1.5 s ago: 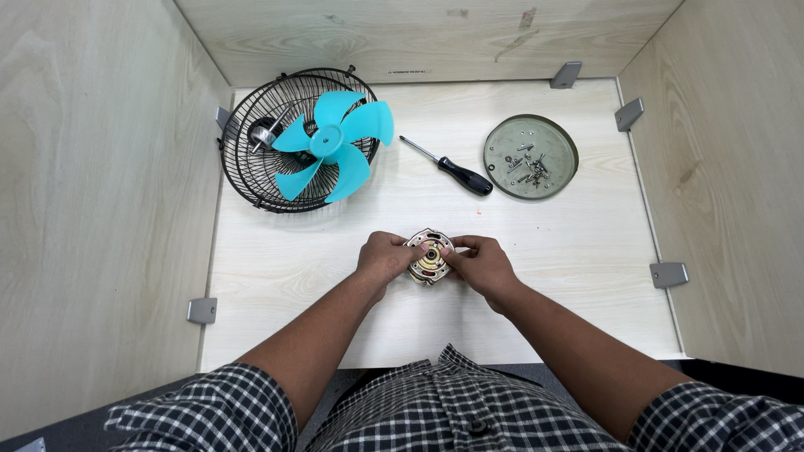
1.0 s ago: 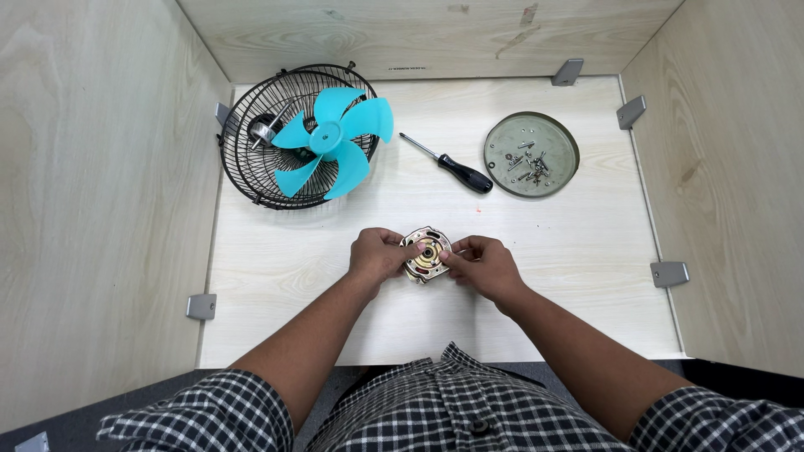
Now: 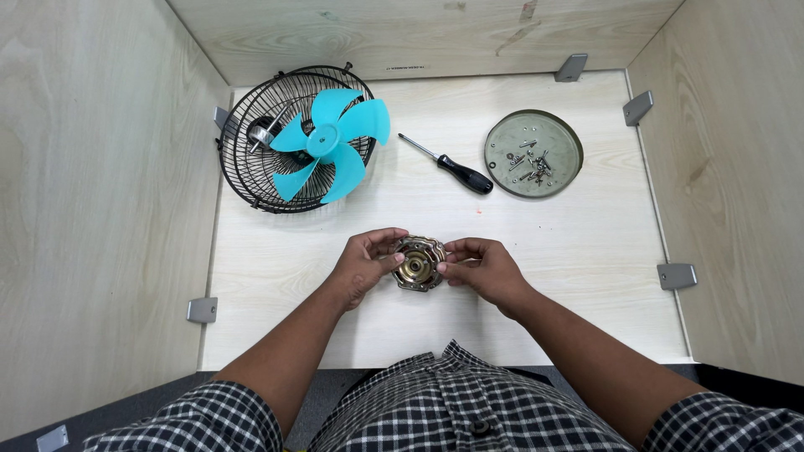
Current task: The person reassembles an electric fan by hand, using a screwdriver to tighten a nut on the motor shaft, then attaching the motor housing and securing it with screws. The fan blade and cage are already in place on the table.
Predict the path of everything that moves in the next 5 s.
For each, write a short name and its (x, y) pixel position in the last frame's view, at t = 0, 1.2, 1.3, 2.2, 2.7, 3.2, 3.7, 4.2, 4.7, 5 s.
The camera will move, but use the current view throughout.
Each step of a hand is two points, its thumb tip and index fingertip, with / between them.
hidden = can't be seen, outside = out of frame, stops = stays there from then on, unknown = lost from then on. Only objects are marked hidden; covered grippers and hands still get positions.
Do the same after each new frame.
left hand: (403, 259)/(408, 237) (398, 293)/(406, 258) (397, 293)/(404, 259) (394, 296)/(404, 267) (405, 283)/(402, 247) (395, 257)/(388, 245) (407, 266)/(389, 252) (413, 261)/(405, 246) (416, 259)/(405, 243) (424, 258)/(405, 247)
right hand: (441, 268)/(443, 253) (435, 293)/(441, 262) (432, 294)/(438, 262) (431, 303)/(440, 270) (434, 280)/(438, 248) (427, 284)/(428, 261) (459, 247)/(458, 238) (517, 187)/(512, 177) (519, 172)/(512, 169) (522, 171)/(519, 169)

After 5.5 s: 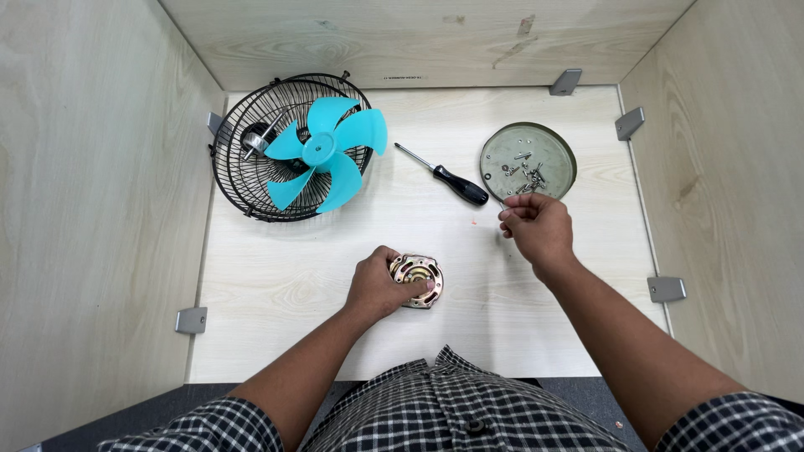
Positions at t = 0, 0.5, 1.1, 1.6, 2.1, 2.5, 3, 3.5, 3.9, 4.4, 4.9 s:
brass-colored fan motor with red windings: (416, 280) (412, 283) (413, 287) (416, 276) (411, 275) (413, 280) (411, 282) (411, 276) (413, 263) stops
long silver screw: (507, 211) (478, 241) (446, 266) (428, 253) (420, 257) (424, 258) (427, 265) (428, 267) (429, 254) (428, 251) hidden
left hand: (435, 288)/(401, 262) (431, 286)/(389, 276) (427, 296)/(406, 285) (430, 291)/(409, 268) (426, 295)/(404, 264) (432, 303)/(406, 266) (416, 315)/(412, 265) (410, 304)/(411, 262) (410, 289)/(415, 244) (412, 279)/(415, 247) (403, 281)/(425, 240)
right hand: (506, 215)/(506, 208) (481, 247)/(477, 247) (454, 267)/(453, 265) (437, 256)/(436, 248) (430, 263)/(429, 256) (432, 262)/(430, 255) (436, 279)/(436, 265) (460, 267)/(462, 264) (517, 198)/(517, 193) (518, 195)/(519, 188) (520, 195)/(522, 196)

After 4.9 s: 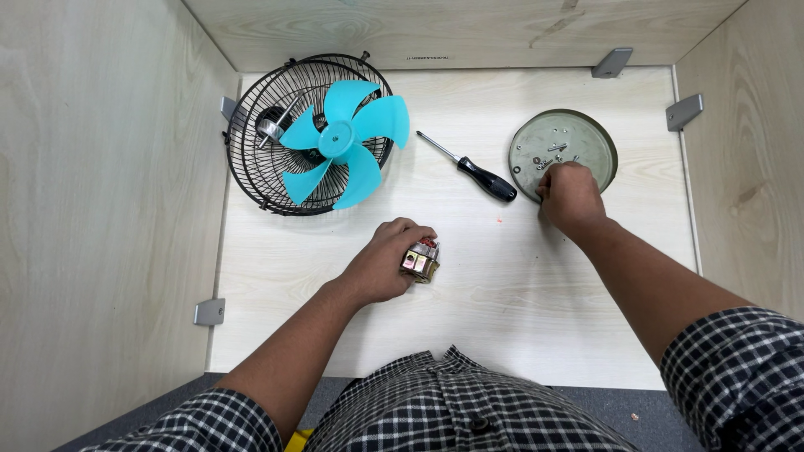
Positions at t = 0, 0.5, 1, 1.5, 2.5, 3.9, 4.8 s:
small metal nut: hidden (506, 230) (477, 255) (465, 265) (446, 275) (441, 271) (450, 266)
left hand: (410, 279)/(435, 237) (410, 298)/(434, 235) (423, 285)/(416, 241) (415, 289)/(424, 242) (422, 282)/(392, 224) (423, 283)/(420, 235) (425, 284)/(441, 256)
right hand: (544, 189)/(546, 190) (508, 232)/(511, 233) (479, 261)/(476, 256) (469, 270)/(465, 266) (451, 281)/(449, 279) (443, 276)/(441, 277) (453, 269)/(453, 267)

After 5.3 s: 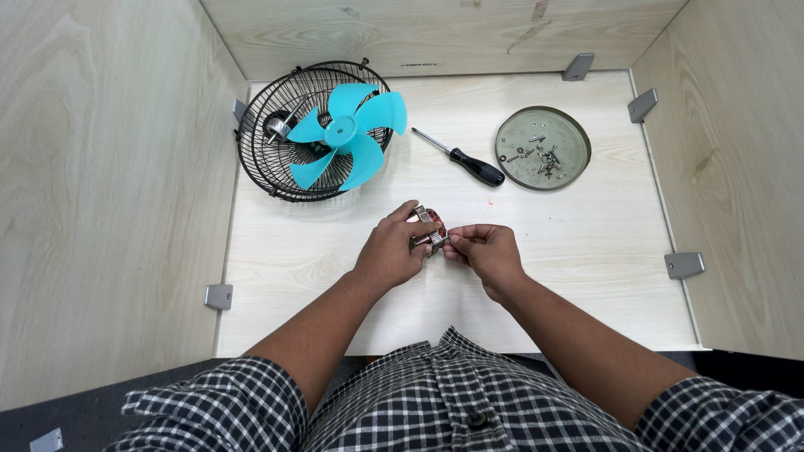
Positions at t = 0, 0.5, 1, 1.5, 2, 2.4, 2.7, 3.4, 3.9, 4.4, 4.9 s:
left hand: (428, 252)/(440, 227) (429, 253)/(439, 229) (427, 256)/(440, 234) (425, 257)/(439, 234) (424, 259)/(439, 236) (425, 257)/(442, 235) (427, 258)/(442, 237) (427, 258)/(443, 237) (428, 258)/(442, 237) (428, 260)/(438, 206) (428, 261)/(437, 226)
right hand: (454, 237)/(450, 237) (452, 237)/(448, 238) (452, 244)/(449, 238) (451, 246)/(444, 242) (450, 247)/(444, 247) (447, 243)/(447, 257) (446, 236)/(449, 261) stops

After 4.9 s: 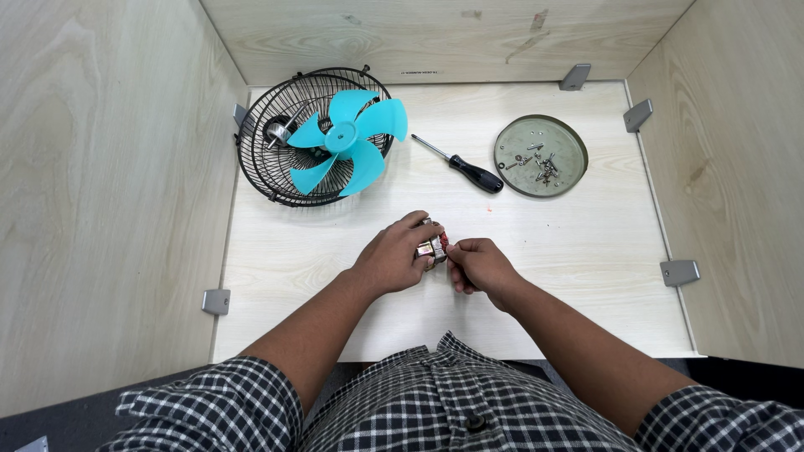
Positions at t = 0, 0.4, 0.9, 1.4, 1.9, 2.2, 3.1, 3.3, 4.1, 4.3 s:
brass-colored fan motor with red windings: (431, 242) (429, 244) (428, 247) (424, 246) (424, 243) (418, 240) (418, 205) (411, 216) (404, 236) (401, 237)
long silver screw: hidden hidden hidden (437, 259) (436, 260) (434, 254) (437, 192) (435, 198) (423, 200) (419, 198)
small metal nut: (447, 249) (447, 250) (446, 249) (445, 255) (444, 252) (439, 246) (456, 190) (453, 197) (443, 198) (438, 196)
left hand: (429, 265)/(438, 230) (426, 265)/(436, 233) (427, 266)/(436, 238) (428, 265)/(435, 238) (434, 279)/(425, 212) (430, 274)/(421, 220) (446, 231)/(419, 156) (437, 237)/(411, 167) (388, 203)/(421, 186) (386, 197)/(417, 184)
right hand: (451, 247)/(450, 267) (451, 246)/(447, 261) (447, 246)/(449, 266) (450, 255)/(444, 254) (445, 251)/(441, 258) (440, 245)/(438, 252) (460, 194)/(456, 198) (456, 195)/(449, 201) (447, 198)/(440, 202) (445, 201)/(436, 203)

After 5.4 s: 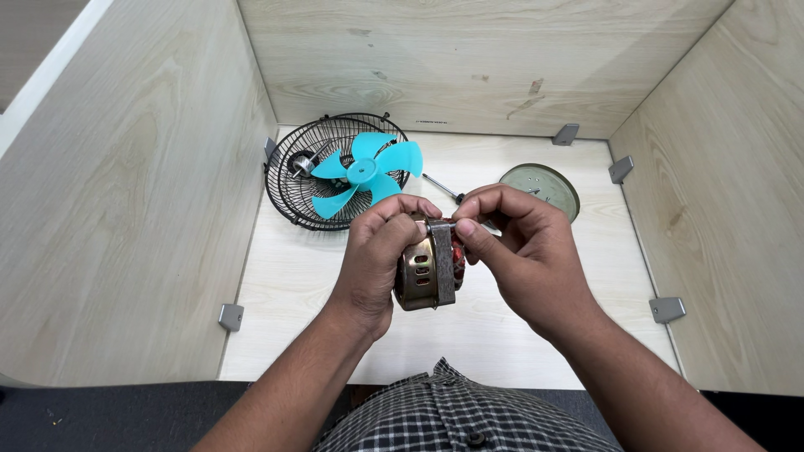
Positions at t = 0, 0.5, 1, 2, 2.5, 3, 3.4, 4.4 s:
right hand: (461, 226)/(458, 225) (455, 226)/(453, 229) (460, 229)/(457, 220) (464, 225)/(457, 212) (457, 216)/(453, 218) (460, 221)/(460, 214) (466, 211)/(458, 215) (461, 220)/(452, 222)

